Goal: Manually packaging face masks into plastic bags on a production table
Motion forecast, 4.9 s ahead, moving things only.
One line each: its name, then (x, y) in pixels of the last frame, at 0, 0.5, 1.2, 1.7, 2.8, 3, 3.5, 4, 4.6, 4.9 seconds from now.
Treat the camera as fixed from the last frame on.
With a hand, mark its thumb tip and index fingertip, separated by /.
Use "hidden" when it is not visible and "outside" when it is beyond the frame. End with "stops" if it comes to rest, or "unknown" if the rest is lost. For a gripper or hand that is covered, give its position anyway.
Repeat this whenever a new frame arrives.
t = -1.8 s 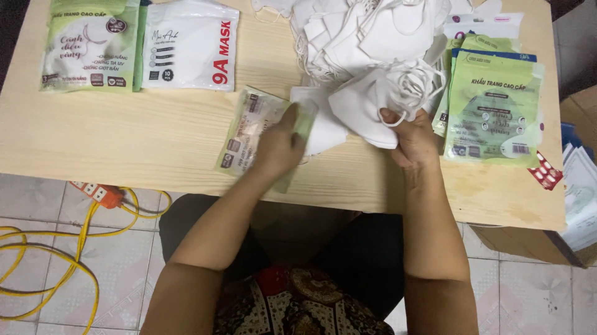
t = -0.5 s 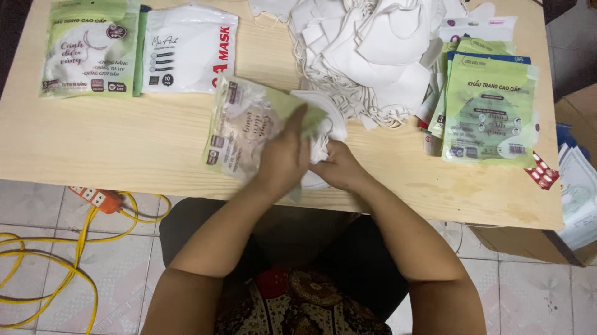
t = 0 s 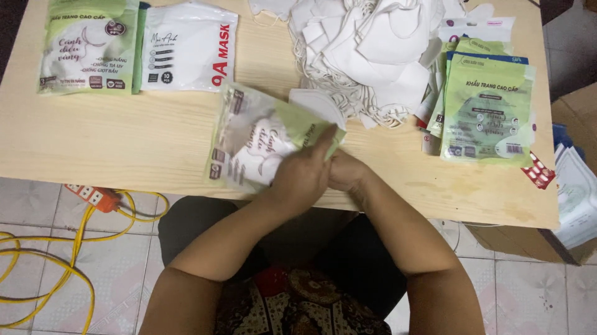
green plastic mask bag: (271, 141) (308, 162) (325, 134) (343, 127) (351, 113) (368, 102) (338, 131) (327, 101) (289, 106) (245, 41)
left hand: (327, 160)/(334, 127) (345, 172)/(331, 125) (297, 116)/(296, 103) (281, 119)/(248, 71) (306, 137)/(297, 107) (285, 129)/(273, 88) (322, 135)/(338, 117) (312, 133)/(307, 111) (246, 81)/(250, 84) (70, 73)/(53, 68)
right hand: (302, 155)/(304, 140) (315, 140)/(321, 122) (337, 136)/(364, 84) (361, 116)/(381, 91) (381, 100)/(390, 89) (404, 96)/(409, 90) (370, 109)/(369, 93) (420, 103)/(363, 91) (311, 135)/(318, 120) (253, 60)/(263, 52)

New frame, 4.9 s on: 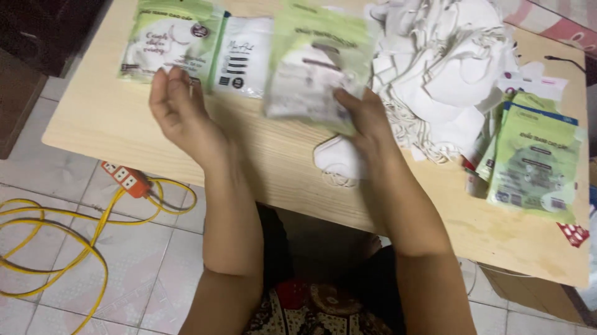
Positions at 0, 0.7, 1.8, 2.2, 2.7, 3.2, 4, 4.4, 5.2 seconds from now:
green plastic mask bag: (317, 67) (260, 57) stops
small stack of white masks: (338, 156) (338, 156) (373, 135) (395, 89) stops
thick bunch of white masks: hidden hidden (487, 70) (487, 70) (483, 65) (570, 52) (498, 134) stops
stack of folded white masks: hidden hidden hidden hidden hidden hidden (448, 197) (438, 196) (438, 174)
left hand: (175, 83)/(158, 77) (172, 81)/(154, 74) (346, 110)/(352, 104) (347, 113)/(350, 107) (356, 117)/(359, 113) (355, 116)/(358, 112) (357, 124)/(363, 117) (364, 126)/(369, 121) (415, 218)/(453, 188)
right hand: (328, 87)/(335, 80) (284, 57)/(306, 48) (384, 135)/(392, 115) (408, 75)/(423, 56) (482, 103)/(485, 46) (580, 46)/outside (467, 167)/(475, 154) (449, 187)/(457, 165) (454, 159)/(451, 150)

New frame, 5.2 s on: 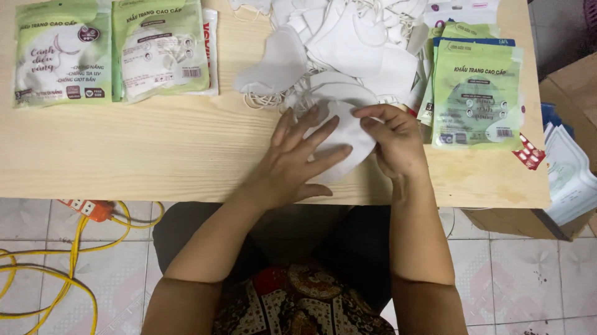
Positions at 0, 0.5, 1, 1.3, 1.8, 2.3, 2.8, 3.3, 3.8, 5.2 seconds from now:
stack of folded white masks: (340, 140) (259, 102) (265, 116) (287, 139) (300, 150) (289, 134) (263, 119) (295, 148) stops
left hand: (332, 188)/(350, 152) (236, 107)/(239, 91) (251, 106)/(260, 102) (275, 122)/(283, 117) (286, 131)/(298, 121) (269, 123)/(271, 116) (246, 106)/(246, 96) (280, 125)/(285, 114) (290, 134)/(294, 117) (284, 127)/(290, 116)
right hand: (362, 119)/(359, 111) (331, 108)/(337, 87) (331, 100)/(334, 97) (328, 135)/(328, 127) (311, 134)/(314, 127) (319, 109)/(321, 102) (327, 101)/(333, 99) (307, 130)/(308, 121) (301, 129)/(305, 121) (306, 133)/(306, 123)

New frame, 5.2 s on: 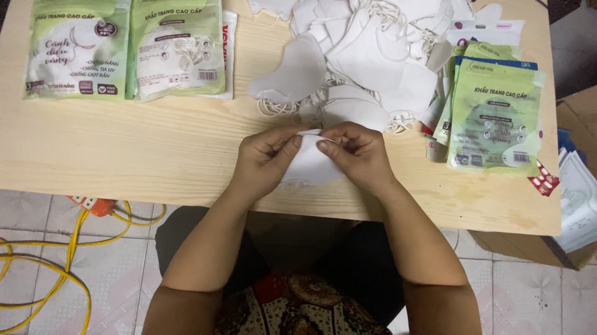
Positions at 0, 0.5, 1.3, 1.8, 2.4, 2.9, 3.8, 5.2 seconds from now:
stack of folded white masks: (311, 160) (313, 161) (284, 135) (288, 132) (309, 162) (290, 139) (288, 135) (281, 138)
left hand: (300, 139)/(307, 129) (305, 143)/(309, 129) (269, 121)/(273, 110) (276, 123)/(280, 112) (300, 140)/(307, 129) (279, 126)/(281, 113) (277, 125)/(281, 114) (265, 122)/(266, 108)
right hand: (321, 145)/(322, 136) (317, 143)/(319, 135) (344, 120)/(345, 106) (345, 150)/(346, 128) (317, 148)/(315, 147) (337, 116)/(342, 99) (347, 142)/(352, 130) (343, 122)/(350, 100)

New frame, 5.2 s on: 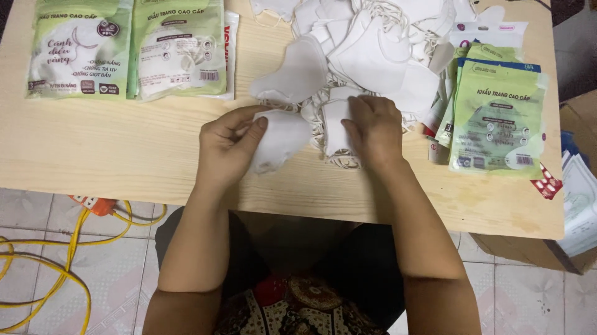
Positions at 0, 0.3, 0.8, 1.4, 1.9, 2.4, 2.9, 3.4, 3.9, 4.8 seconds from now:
stack of folded white masks: (282, 138) (287, 140) (291, 141) (312, 161) (313, 161) (292, 141) (292, 138) (315, 165) stops
left hand: (266, 121)/(267, 108) (274, 127)/(276, 115) (278, 126)/(279, 115) (296, 133)/(303, 121) (300, 134)/(309, 122) (274, 127)/(273, 111) (274, 125)/(275, 112) (301, 137)/(304, 122) (301, 139)/(304, 128) (307, 146)/(311, 135)
right hand: (344, 122)/(352, 100) (344, 118)/(352, 103) (349, 119)/(353, 104) (323, 152)/(323, 148) (318, 146)/(319, 146) (347, 124)/(355, 100) (365, 119)/(371, 111) (327, 151)/(329, 137) (321, 148)/(325, 137) (323, 151)/(327, 146)

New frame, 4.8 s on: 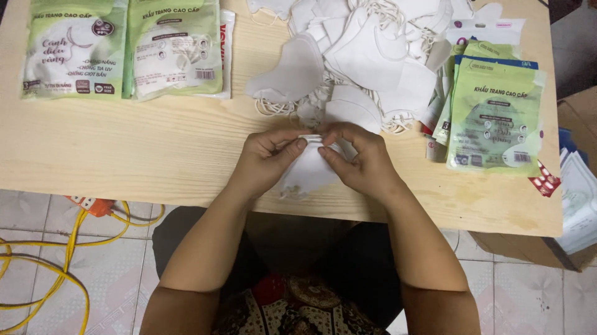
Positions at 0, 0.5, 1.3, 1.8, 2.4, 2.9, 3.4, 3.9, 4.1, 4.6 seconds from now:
stack of folded white masks: (311, 166) (315, 166) (289, 137) (314, 159) (310, 154) (304, 150) (299, 130) (286, 150) stops
left hand: (305, 145)/(309, 134) (317, 155)/(320, 128) (264, 124)/(264, 110) (300, 133)/(303, 120) (306, 142)/(306, 124) (297, 149)/(299, 119) (270, 109)/(265, 90) (259, 99)/(284, 113) (261, 100)/(285, 115) (262, 97)/(290, 114)
right hand: (321, 150)/(325, 145) (319, 148)/(326, 128) (368, 114)/(369, 107) (327, 144)/(330, 138) (316, 143)/(324, 129) (320, 161)/(321, 146) (309, 144)/(319, 126) (306, 167)/(302, 142) (307, 165)/(303, 141) (313, 160)/(320, 115)

